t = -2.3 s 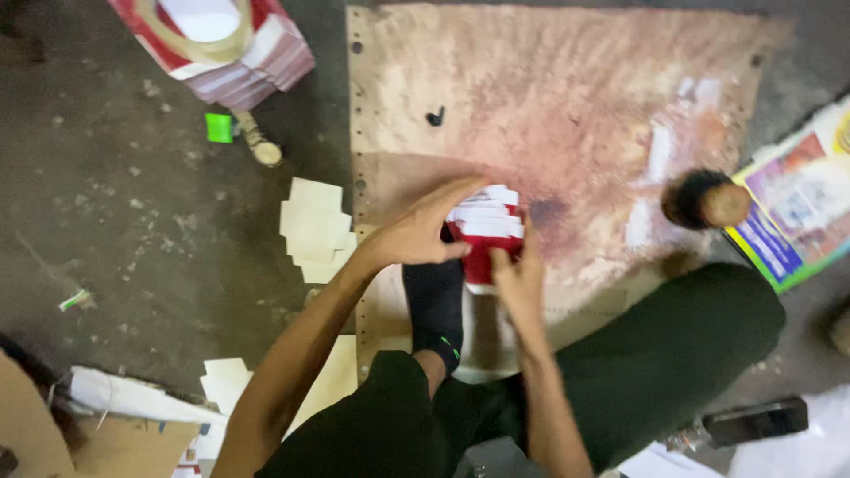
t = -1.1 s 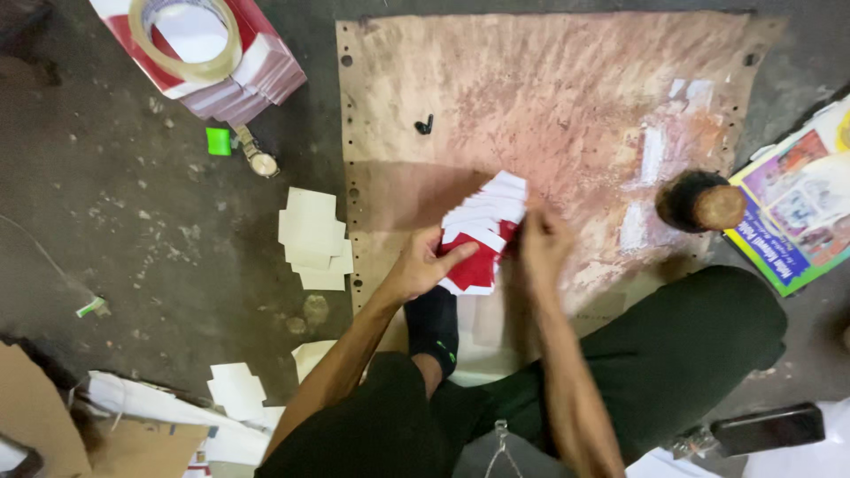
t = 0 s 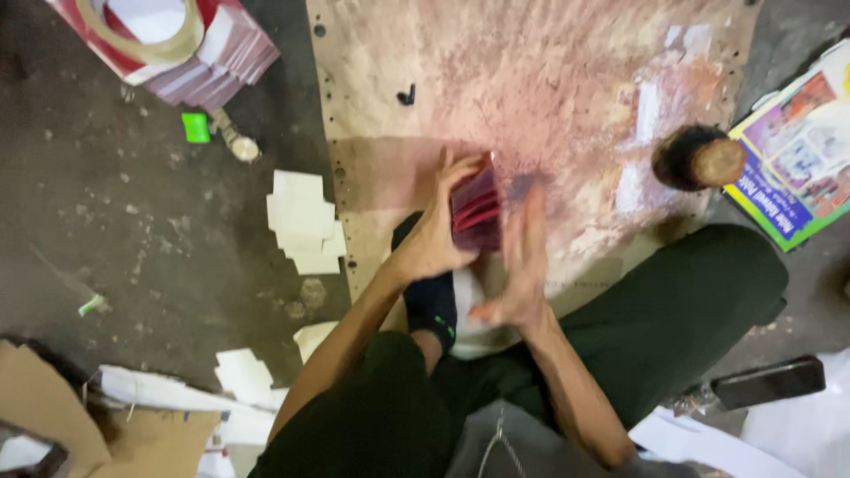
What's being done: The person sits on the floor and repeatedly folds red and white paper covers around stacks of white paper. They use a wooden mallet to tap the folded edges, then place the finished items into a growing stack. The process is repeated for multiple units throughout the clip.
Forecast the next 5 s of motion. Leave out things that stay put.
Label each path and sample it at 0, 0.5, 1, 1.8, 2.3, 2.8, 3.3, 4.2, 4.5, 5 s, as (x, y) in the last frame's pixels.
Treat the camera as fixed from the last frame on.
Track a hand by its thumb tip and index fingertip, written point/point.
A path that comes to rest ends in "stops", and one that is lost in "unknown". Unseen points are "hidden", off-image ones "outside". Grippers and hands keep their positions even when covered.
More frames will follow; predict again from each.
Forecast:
stack of narrow red and white paper covers: (475, 206) (496, 215) (470, 202) (460, 214) (455, 226) (450, 227) (461, 216) (461, 215) (463, 224) (470, 236)
left hand: (488, 248)/(475, 172) (479, 221)/(481, 200) (450, 230)/(441, 178) (469, 246)/(431, 167) (445, 221)/(442, 192) (441, 216)/(448, 199) (448, 221)/(447, 203) (453, 228)/(449, 207) (458, 232)/(450, 210) (455, 237)/(456, 214)
right hand: (472, 265)/(512, 195) (514, 216)/(526, 180) (535, 172)/(515, 150) (473, 232)/(522, 168) (467, 230)/(531, 181) (468, 241)/(485, 194) (473, 251)/(517, 208) (467, 233)/(475, 190) (470, 236)/(469, 193) (480, 244)/(475, 196)

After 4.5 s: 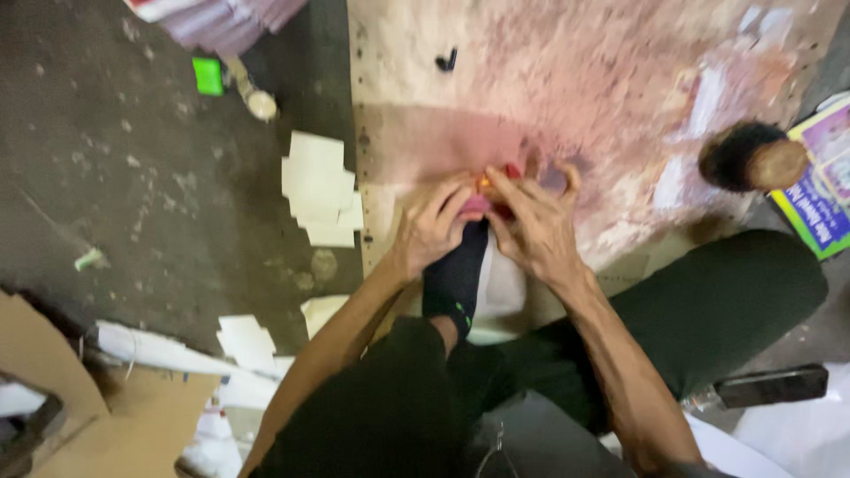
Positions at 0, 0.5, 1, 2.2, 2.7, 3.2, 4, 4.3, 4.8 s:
stack of narrow red and white paper covers: (483, 197) (490, 211) (486, 166) (500, 194) (488, 212) (493, 139) (589, 112) (599, 113) (594, 103)
left hand: (476, 205)/(470, 180) (472, 210)/(476, 185) (451, 195)/(466, 166) (476, 200)/(486, 183) (477, 199)/(487, 180) (444, 166)/(460, 128) (551, 127)/(563, 99) (583, 112)/(583, 98) (559, 108)/(564, 67)
right hand: (490, 210)/(494, 163) (500, 220)/(500, 167) (492, 204)/(496, 167) (492, 196)/(501, 169) (496, 193)/(501, 165) (483, 182)/(541, 129) (560, 154)/(614, 107) (547, 143)/(638, 90) (539, 120)/(628, 85)

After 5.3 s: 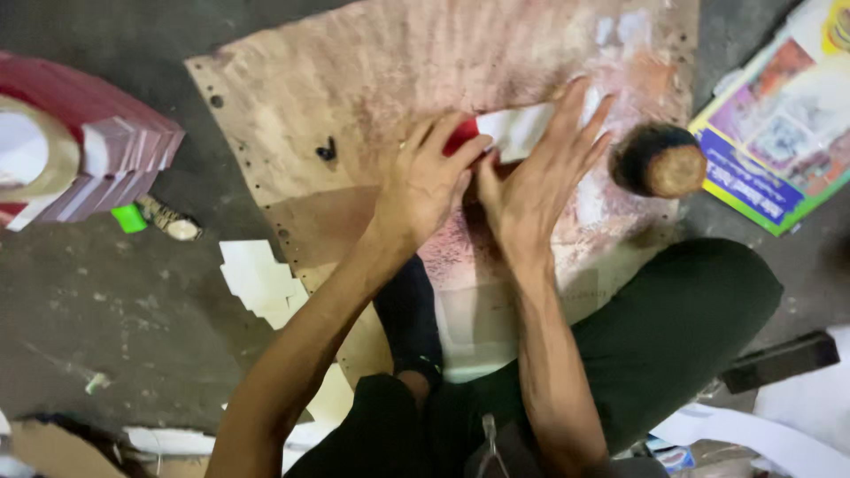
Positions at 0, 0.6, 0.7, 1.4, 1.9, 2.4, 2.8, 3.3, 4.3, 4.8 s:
wooden mallet with dark head: (657, 162) (674, 169) (821, 142) (650, 151) (513, 155) (583, 142) (804, 146) (536, 138) (574, 158) (622, 153)
left hand: (473, 164)/(487, 128) (477, 181)/(492, 142) (481, 176)/(492, 137) (472, 174)/(448, 104) (477, 178)/(457, 113) (479, 182)/(464, 121) (479, 167)/(457, 106) (484, 169)/(460, 99) (471, 165)/(469, 97) (476, 156)/(458, 91)
right hand: (498, 136)/(591, 73) (653, 171)/(716, 134) (818, 148)/(837, 141) (613, 153)/(666, 104) (492, 166)/(527, 123) (575, 155)/(603, 119) (744, 150)/(774, 153) (532, 145)/(559, 114) (550, 140)/(582, 101) (588, 162)/(592, 116)

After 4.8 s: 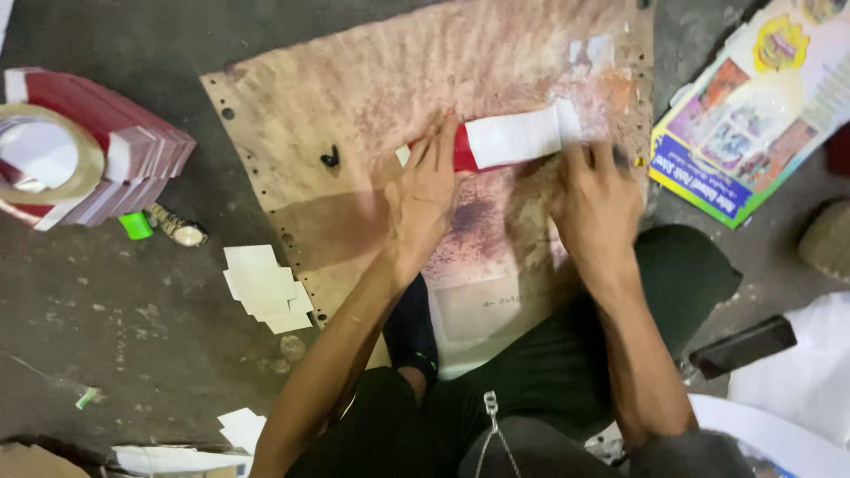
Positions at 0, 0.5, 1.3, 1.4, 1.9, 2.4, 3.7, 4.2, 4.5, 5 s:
stack of narrow red and white paper covers: (481, 142) (487, 148) (486, 147) (483, 136) (493, 129) (492, 130) (501, 156) (517, 137) (524, 136) (287, 20)
wooden mallet with dark head: (600, 165) (530, 124) (527, 152) (483, 144) (578, 105) (565, 152) (742, 127) stops
single red and white paper cover: hidden hidden hidden hidden hidden hidden (632, 157) (768, 146) (728, 130) (418, 38)
left hand: (468, 170)/(452, 110) (478, 184)/(455, 116) (466, 170)/(446, 109) (472, 174)/(454, 112) (470, 178)/(459, 112) (479, 171)/(457, 120) (518, 184)/(498, 114) (492, 136)/(500, 109) (497, 135)/(508, 106) (306, 15)/outside
right hand: (570, 174)/(572, 132) (519, 142)/(554, 106) (506, 157)/(535, 113) (483, 153)/(511, 107) (555, 125)/(565, 107) (544, 157)/(586, 132) (636, 171)/(640, 171) (772, 171)/(774, 166) (726, 156)/(728, 157) (441, 49)/(457, 40)

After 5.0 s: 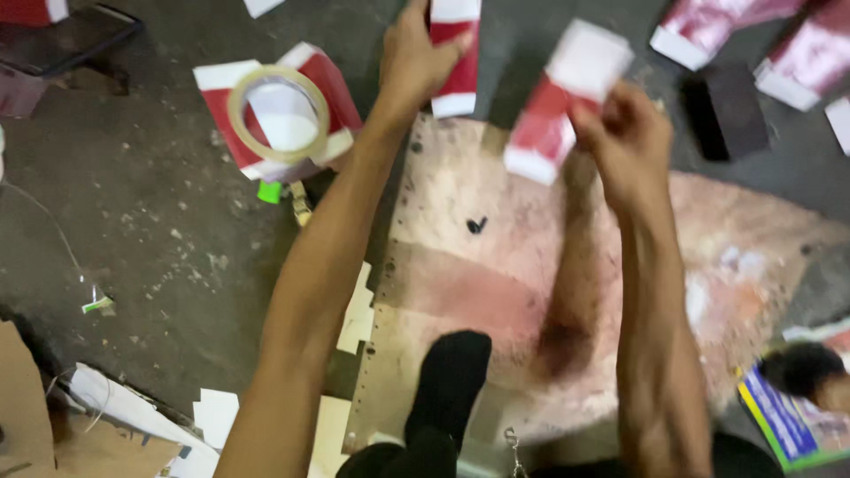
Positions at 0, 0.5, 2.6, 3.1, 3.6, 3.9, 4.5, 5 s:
stack of narrow red and white paper covers: (456, 42) outside hidden hidden hidden hidden hidden hidden
stack of wide red and white paper covers with flaps: hidden hidden (250, 100) (241, 99) (177, 125) (482, 204) (518, 245) (521, 250)
left hand: (474, 45)/(450, 17) (357, 20)/outside (201, 66)/(221, 79) (183, 68)/(203, 76) (125, 127)/(123, 129) (442, 203)/(431, 188) (499, 272)/(508, 235) (498, 271)/(509, 236)

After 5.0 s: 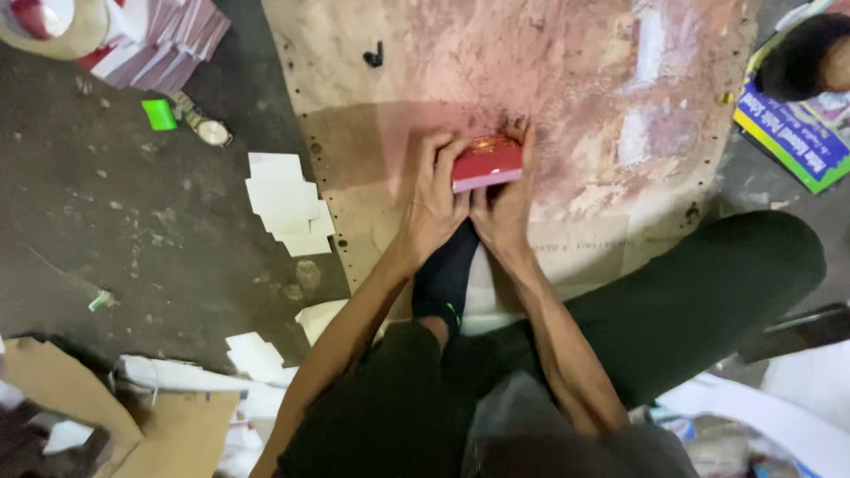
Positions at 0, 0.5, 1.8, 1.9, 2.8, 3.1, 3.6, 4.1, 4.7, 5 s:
stack of wide red and white paper covers with flaps: (487, 162) (479, 190) (466, 195) (484, 194) (516, 206) (525, 191) (533, 189) (530, 176) (531, 161) (527, 175)
left hand: (468, 192)/(469, 149) (453, 198)/(465, 166) (481, 215)/(472, 194) (488, 213)/(478, 185) (493, 219)/(485, 201) (502, 211)/(496, 189) (515, 203)/(509, 172) (495, 222)/(524, 196) (485, 235)/(515, 213) (509, 221)/(529, 195)
right hand: (480, 194)/(531, 152) (480, 202)/(515, 156) (516, 210)/(525, 201) (512, 210)/(517, 207) (524, 216)/(536, 211) (527, 206)/(577, 197) (525, 203)/(544, 192) (529, 191)/(588, 165) (524, 191)/(579, 144) (553, 196)/(616, 161)

